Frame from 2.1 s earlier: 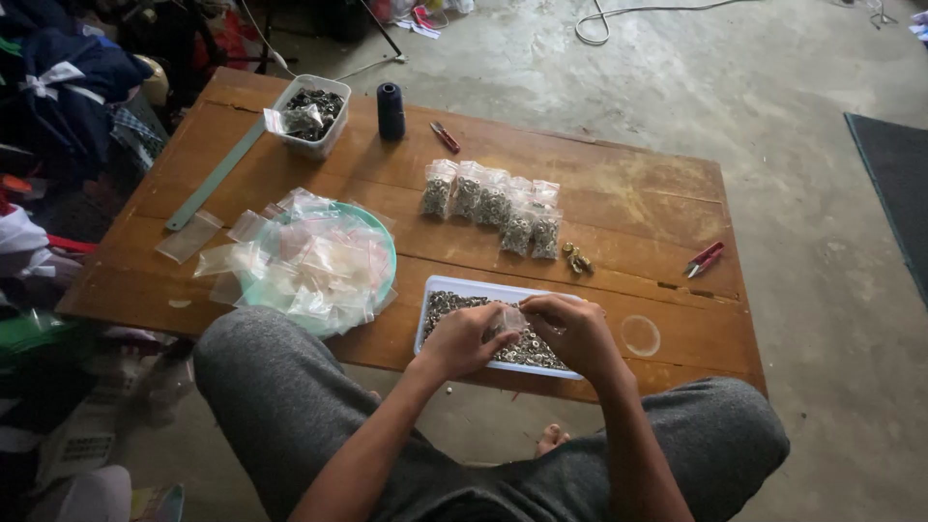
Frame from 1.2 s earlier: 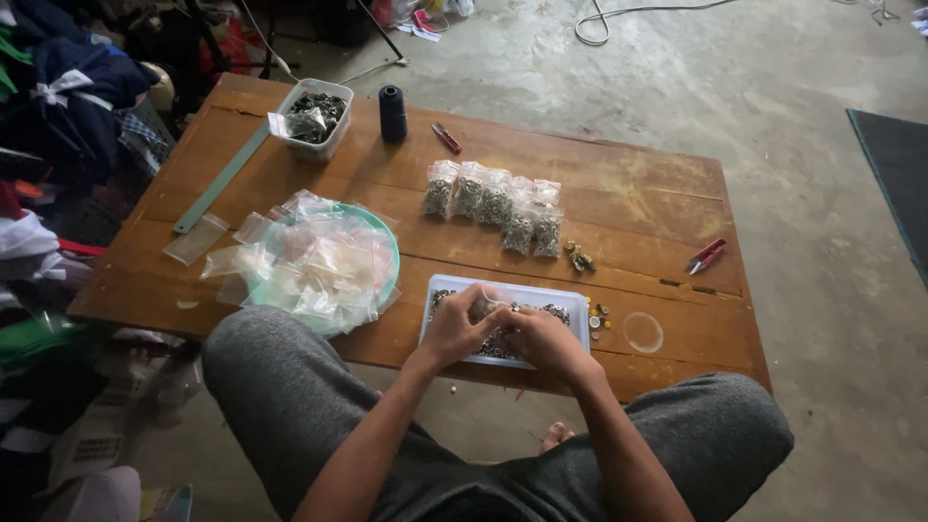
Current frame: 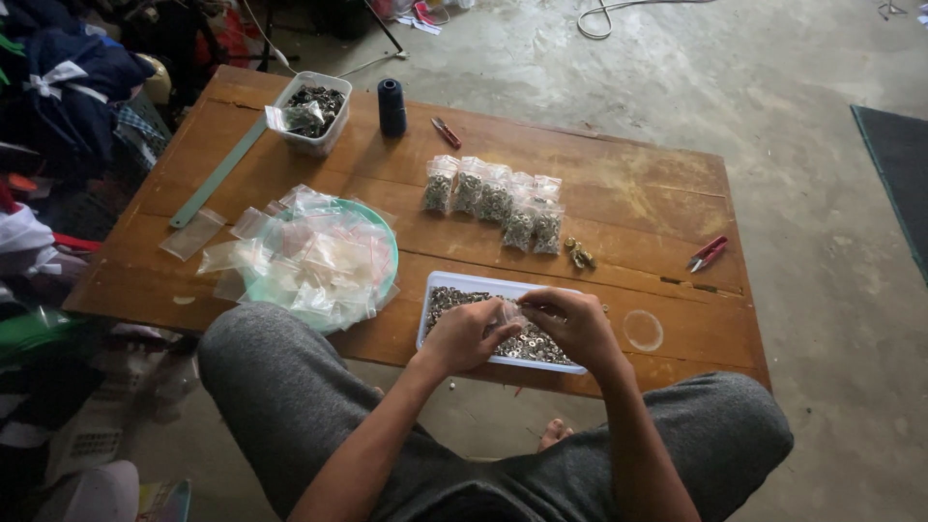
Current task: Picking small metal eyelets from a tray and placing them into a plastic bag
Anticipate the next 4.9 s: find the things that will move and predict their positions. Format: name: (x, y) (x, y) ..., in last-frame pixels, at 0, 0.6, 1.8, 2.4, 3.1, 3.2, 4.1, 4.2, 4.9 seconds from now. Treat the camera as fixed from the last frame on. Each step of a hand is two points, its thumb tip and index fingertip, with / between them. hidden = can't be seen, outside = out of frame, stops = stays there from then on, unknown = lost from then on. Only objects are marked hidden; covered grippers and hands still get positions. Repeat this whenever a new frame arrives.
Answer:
small clear plastic zip bag: (506, 318) (508, 316) (508, 316) (509, 315) (484, 287) (484, 285) (483, 291) (482, 294) (484, 300)
left hand: (517, 329)/(497, 324) (515, 331)/(501, 320) (516, 330)/(500, 321) (514, 329)/(502, 318) (505, 304)/(501, 273) (509, 304)/(494, 270) (507, 308)/(495, 276) (508, 307)/(496, 279) (506, 307)/(501, 287)
right hand: (527, 315)/(522, 299) (528, 314)/(520, 302) (525, 311)/(523, 292) (524, 314)/(520, 299) (510, 331)/(508, 312) (500, 336)/(496, 318) (515, 340)/(513, 330) (518, 335)/(517, 326) (526, 326)/(520, 319)

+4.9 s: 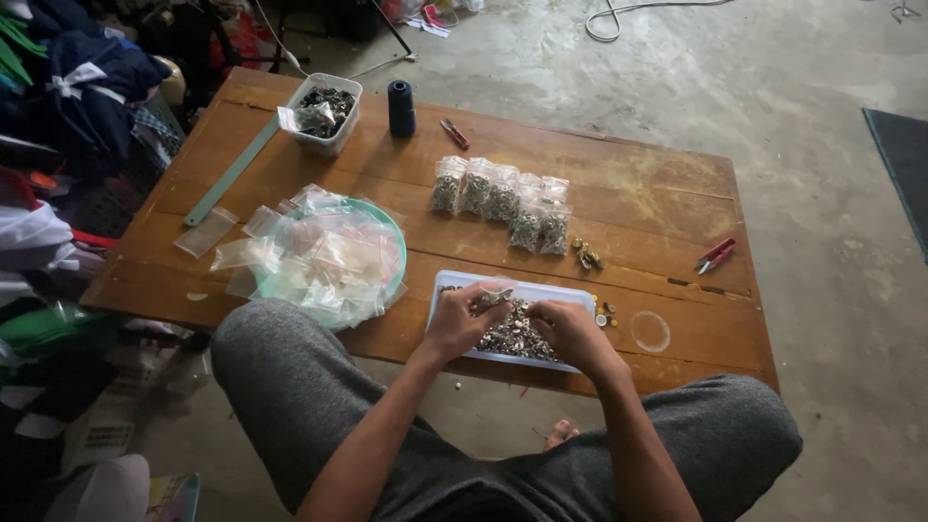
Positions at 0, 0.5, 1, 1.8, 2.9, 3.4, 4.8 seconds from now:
small clear plastic zip bag: (492, 299) (493, 300) (496, 303) (505, 307) (489, 296) (486, 303) (467, 299)
left hand: (514, 306)/(509, 287) (518, 313)/(508, 281) (517, 311)/(508, 298) (522, 323)/(515, 307) (511, 303)/(498, 293) (510, 302)/(498, 297) (485, 296)/(481, 296)
right hand: (533, 326)/(527, 319) (535, 321)/(525, 312) (541, 292)/(537, 287) (535, 303)/(531, 295) (527, 318)/(511, 306) (521, 323)/(511, 315) (493, 356)/(489, 352)

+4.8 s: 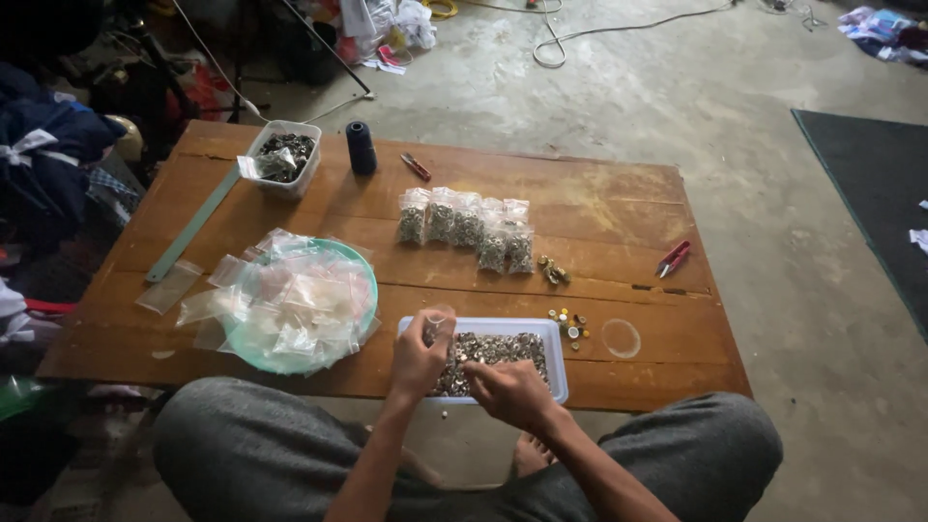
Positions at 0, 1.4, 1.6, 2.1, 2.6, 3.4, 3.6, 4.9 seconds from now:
small clear plastic zip bag: (436, 325) (450, 347) (449, 347) (440, 344) (438, 343) (457, 349) stops
left hand: (452, 320)/(450, 320) (470, 340)/(464, 337) (466, 342)/(461, 337) (456, 334)/(452, 331) (452, 332)/(450, 329) (475, 350)/(463, 341) (478, 359)/(463, 336) (476, 360)/(462, 348)
right hand: (468, 378)/(463, 376) (481, 371)/(476, 339) (481, 374)/(479, 356) (498, 345)/(494, 341) (501, 336)/(508, 363) (492, 345)/(497, 344) stops

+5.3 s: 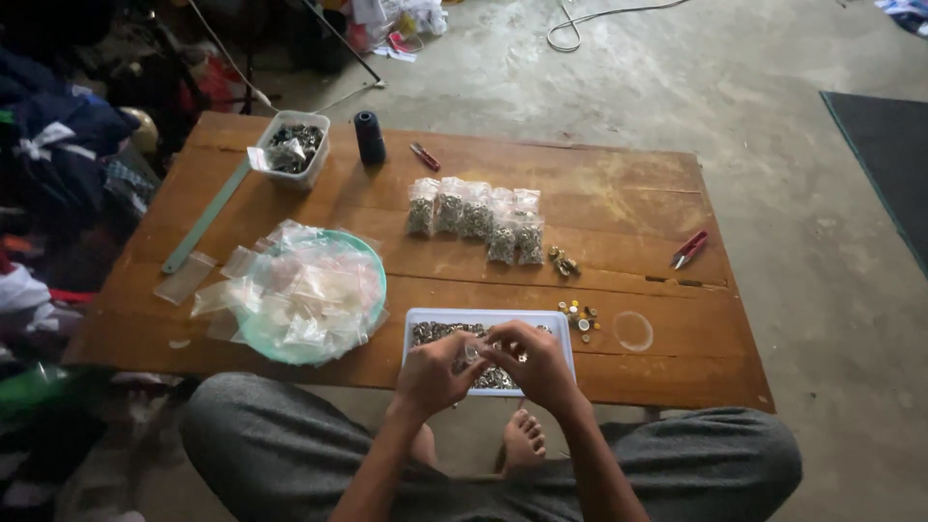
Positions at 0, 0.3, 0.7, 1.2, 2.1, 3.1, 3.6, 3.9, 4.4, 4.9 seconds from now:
small clear plastic zip bag: (468, 355) (472, 350) (464, 336) (460, 328) (480, 331) (475, 332) (469, 332) (474, 336) (475, 346) (469, 348)
left hand: (487, 362)/(477, 348) (489, 362)/(478, 342) (479, 346)/(470, 329) (478, 338)/(472, 323) (492, 338)/(489, 328) (485, 350)/(483, 330) (478, 346)/(474, 334) (481, 348)/(475, 336) (484, 358)/(484, 344) (487, 359)/(476, 345)
right hand: (487, 348)/(488, 338) (505, 346)/(502, 327) (494, 356)/(497, 351) (499, 338)/(506, 345) (489, 318)/(488, 314) (504, 356)/(505, 352) (505, 360)/(504, 355) (506, 348)/(510, 342) (479, 340)/(485, 333) (476, 342)/(475, 335)

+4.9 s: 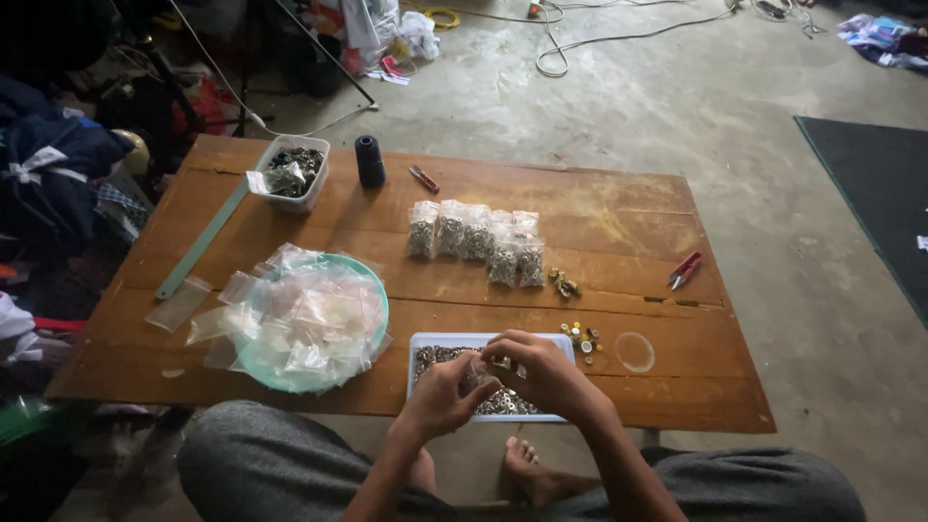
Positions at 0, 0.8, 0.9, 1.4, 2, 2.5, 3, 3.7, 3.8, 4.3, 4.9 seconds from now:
small clear plastic zip bag: (477, 374) (467, 369) (467, 367) (468, 366) (472, 374) (474, 373) (471, 374) (456, 366) stops
left hand: (496, 385)/(483, 371) (480, 367)/(480, 366) (476, 364)/(477, 364) (486, 373)/(477, 359) (491, 379)/(479, 373) (495, 384)/(475, 373) (492, 376)/(485, 374) (483, 371)/(466, 361) (481, 371)/(469, 360) (486, 376)/(470, 353) (481, 371)/(475, 347)
right hand: (486, 370)/(485, 362) (511, 367)/(508, 368) (513, 389)/(507, 372) (510, 387)/(511, 386) (501, 370)/(504, 362) (497, 374)/(486, 366) (500, 357)/(499, 353) (477, 391)/(481, 393) (481, 385)/(486, 384) (500, 384)/(497, 382) (503, 368)/(495, 363)

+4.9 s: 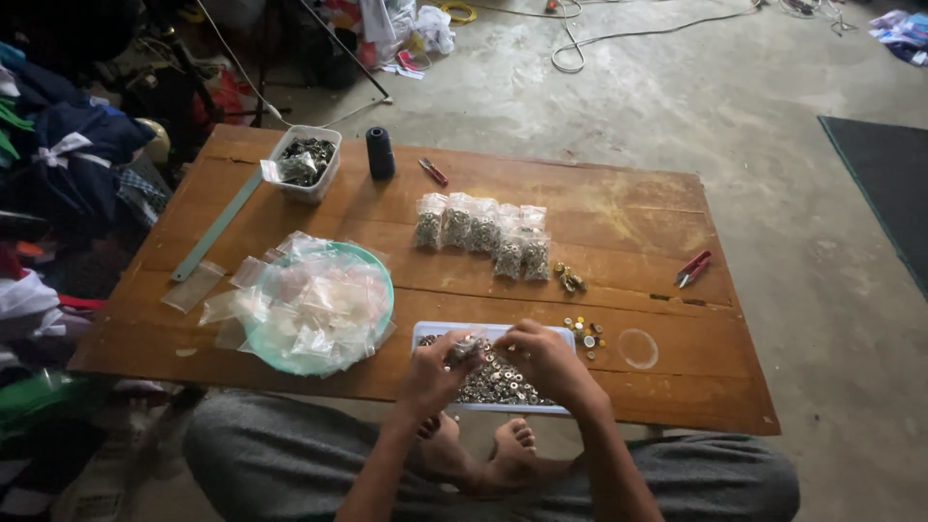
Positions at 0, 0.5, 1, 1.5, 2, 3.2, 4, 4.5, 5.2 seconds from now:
left hand: (483, 359)/(478, 336) (491, 367)/(483, 343) (490, 359)/(475, 344) (492, 364)/(479, 346) (494, 366)/(484, 355) (476, 344)/(473, 344) (488, 358)/(485, 349) stops
right hand: (504, 357)/(497, 351) (494, 344)/(481, 327) (494, 383)/(487, 374) (506, 352)/(494, 345) (483, 344)/(477, 334) (494, 363)/(491, 350) (480, 348)/(481, 342) (482, 347)/(478, 342) (498, 380)/(503, 368)

